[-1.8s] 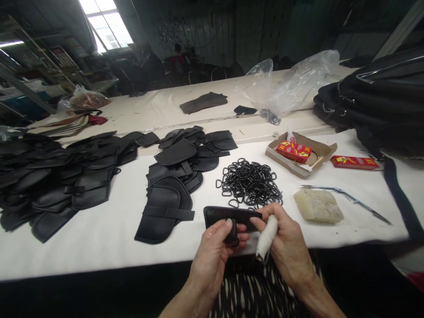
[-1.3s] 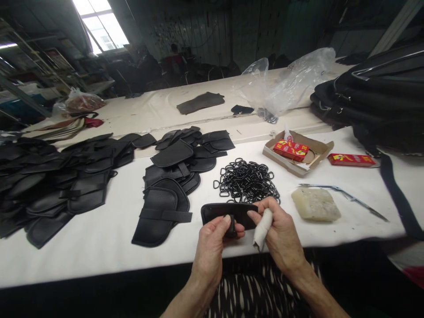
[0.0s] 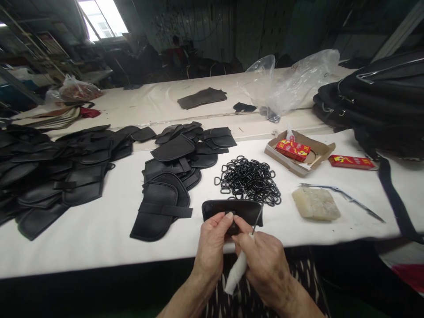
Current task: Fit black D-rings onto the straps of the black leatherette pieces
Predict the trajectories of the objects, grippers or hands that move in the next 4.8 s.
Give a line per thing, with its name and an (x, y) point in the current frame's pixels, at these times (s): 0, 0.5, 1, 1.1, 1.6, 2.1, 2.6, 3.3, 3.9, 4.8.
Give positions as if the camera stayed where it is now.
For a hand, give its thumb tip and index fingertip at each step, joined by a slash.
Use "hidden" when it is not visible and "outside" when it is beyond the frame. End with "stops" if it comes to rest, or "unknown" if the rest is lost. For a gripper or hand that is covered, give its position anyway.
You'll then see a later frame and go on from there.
white-handled awl: (239, 267) (356, 268) (405, 258) (395, 247) (375, 234) (393, 246) (309, 239) (291, 234) (325, 262) (288, 277)
black leatherette piece with strap: (232, 212) (232, 209) (239, 205) (240, 204) (239, 204) (238, 207) (242, 211) (241, 212) (241, 214) (237, 217)
left hand: (234, 212)/(240, 225) (234, 211)/(235, 213) (240, 210)/(242, 208) (240, 209)/(242, 208) (238, 211)/(242, 209) (238, 213)/(241, 210) (241, 214)/(248, 215) (242, 213)/(248, 217) (240, 213)/(243, 218) (238, 213)/(240, 222)
right hand: (243, 241)/(237, 251) (325, 254)/(302, 231) (360, 223)/(356, 234) (356, 217)/(353, 229) (345, 209)/(345, 221) (357, 217)/(353, 227) (280, 223)/(278, 231) (266, 220)/(266, 229) (288, 242)/(289, 247) (266, 257)/(263, 249)

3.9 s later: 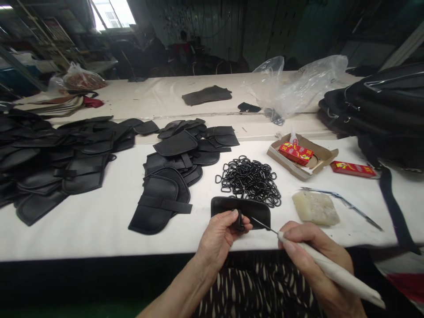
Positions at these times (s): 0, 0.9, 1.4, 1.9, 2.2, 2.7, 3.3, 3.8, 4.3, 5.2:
white-handled awl: (325, 265) (286, 278) (292, 271) (297, 266) (279, 253) (251, 221) (250, 217) (259, 222) (249, 231) (255, 236)
black leatherette piece with strap: (240, 213) (237, 216) (109, 149) hidden hidden hidden hidden hidden hidden hidden
black leatherette piece with strap: (154, 204) (154, 204) (154, 204) (149, 202) (152, 203) (227, 247) (227, 248) (229, 250) stops
left hand: (240, 212)/(243, 217) (239, 211)/(240, 220) (112, 159)/(119, 154) (178, 217)/(188, 212) (181, 212)/(185, 216) (237, 213)/(238, 217) (234, 215)/(237, 216) (234, 215)/(237, 217) (239, 218)/(242, 223) (236, 219)/(240, 217)
right hand: (288, 243)/(289, 248) (265, 257)/(262, 249) unknown

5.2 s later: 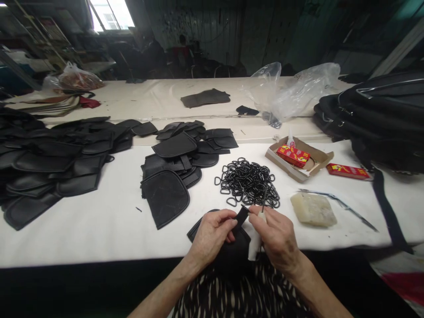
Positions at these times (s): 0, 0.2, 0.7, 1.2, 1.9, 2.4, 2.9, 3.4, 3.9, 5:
white-handled awl: (256, 237) (254, 243) (246, 245) (247, 248) (254, 225) (246, 272) (253, 282) (245, 250) (245, 246) (243, 244)
black leatherette piece with strap: (232, 252) (230, 252) (224, 251) (225, 256) (233, 248) (234, 223) (234, 218) (233, 218) stops
black D-ring: (247, 211) (240, 215) (236, 216) (235, 221) (236, 212) hidden hidden hidden hidden hidden
left hand: (236, 220)/(240, 218) (236, 220)/(240, 219) (236, 219)/(236, 214) (236, 221)/(237, 212) (235, 213)/(234, 206) (228, 214)/(239, 231) (238, 220)/(242, 227) (234, 220)/(238, 227) (236, 227)/(238, 235) (234, 225)/(239, 230)
right hand: (254, 219)/(245, 219) (252, 228)/(245, 228) (243, 229)/(237, 230) (243, 228)/(239, 236) (242, 212)/(249, 215) (241, 244)/(234, 258) (248, 253)/(240, 263) (241, 231)/(242, 237) (242, 228)/(243, 234) (238, 228)/(243, 233)

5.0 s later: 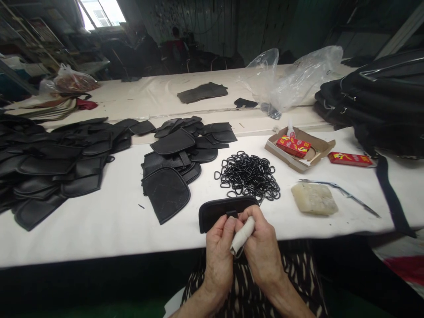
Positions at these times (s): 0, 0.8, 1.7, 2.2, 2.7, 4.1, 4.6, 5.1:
white-handled awl: (243, 235) (263, 231) (261, 234) (237, 266) (236, 265) (405, 258) (378, 228) (402, 246)
black leatherette piece with strap: (229, 211) (229, 217) (228, 218) (228, 214) (227, 213) (240, 206) (241, 201) (243, 206)
left hand: (234, 218)/(239, 223) (229, 217)/(233, 226) (226, 214)/(235, 226) (226, 215)/(227, 226) (228, 216)/(227, 226) (236, 211)/(240, 210) stops
right hand: (238, 220)/(243, 225) (249, 214)/(259, 221) (247, 215)/(256, 222) (237, 243)/(231, 249) (235, 241)/(230, 248) (358, 220)/(349, 230) (347, 203)/(342, 215) (353, 215)/(345, 225)

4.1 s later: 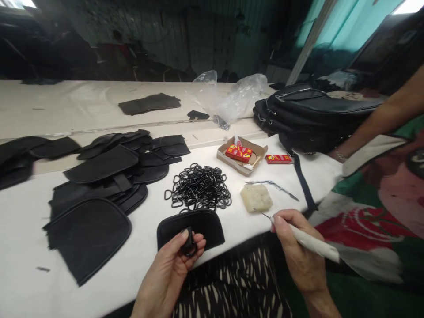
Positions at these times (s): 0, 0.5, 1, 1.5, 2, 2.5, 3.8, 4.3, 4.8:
white-handled awl: (307, 240) (294, 218) (305, 230) (246, 244) (237, 243) (252, 249) hidden hidden (260, 264)
black leatherette piece with strap: (190, 230) (193, 223) (193, 229) (186, 234) (183, 236) (181, 240) hidden outside hidden
black leatherette piece with strap: (89, 237) (89, 237) (89, 237) (89, 237) (89, 237) (89, 237) (89, 237) (83, 240) (132, 265)
left hand: (189, 235)/(193, 232) (190, 233)/(194, 228) (191, 234)/(193, 232) (192, 236)/(197, 236) (193, 236)/(197, 239) (188, 235)/(193, 242) outside (111, 256)/(119, 244) (83, 269)/(96, 246)
right hand: (279, 218)/(277, 227) (275, 202)/(274, 213) (277, 213)/(275, 223) (223, 234)/(221, 241) (214, 236)/(214, 244) (220, 248)/(225, 253) unknown

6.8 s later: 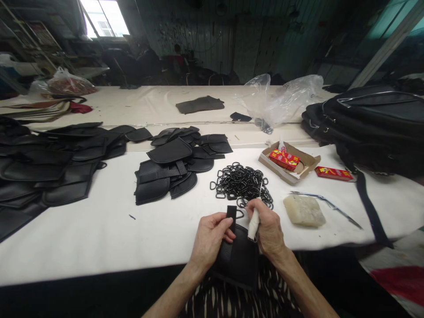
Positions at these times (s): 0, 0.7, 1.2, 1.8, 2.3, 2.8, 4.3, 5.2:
white-handled awl: (254, 223) (252, 234) (251, 239) (249, 251) (255, 238) (264, 233) (244, 262) (245, 260)
black leatherette piece with strap: (237, 256) (238, 261) (239, 264) (237, 264) (236, 261) (238, 242) (226, 230) (226, 232)
black D-ring: (240, 214) (241, 209) (240, 214) (239, 224) (239, 222) (242, 210) hidden hidden
left hand: (232, 218)/(235, 226) (241, 220)/(241, 230) (239, 222)/(244, 225) (239, 222)/(238, 209) (238, 223)/(241, 219) (230, 226)/(234, 250) (230, 238)/(238, 250) (229, 239)/(234, 256)
right hand: (252, 210)/(247, 214) (249, 218)/(241, 219) (248, 225)/(243, 227) (241, 235)/(239, 238) (241, 224)/(247, 225) (246, 215)/(254, 219) (237, 240)/(239, 246) (237, 240)/(239, 244)

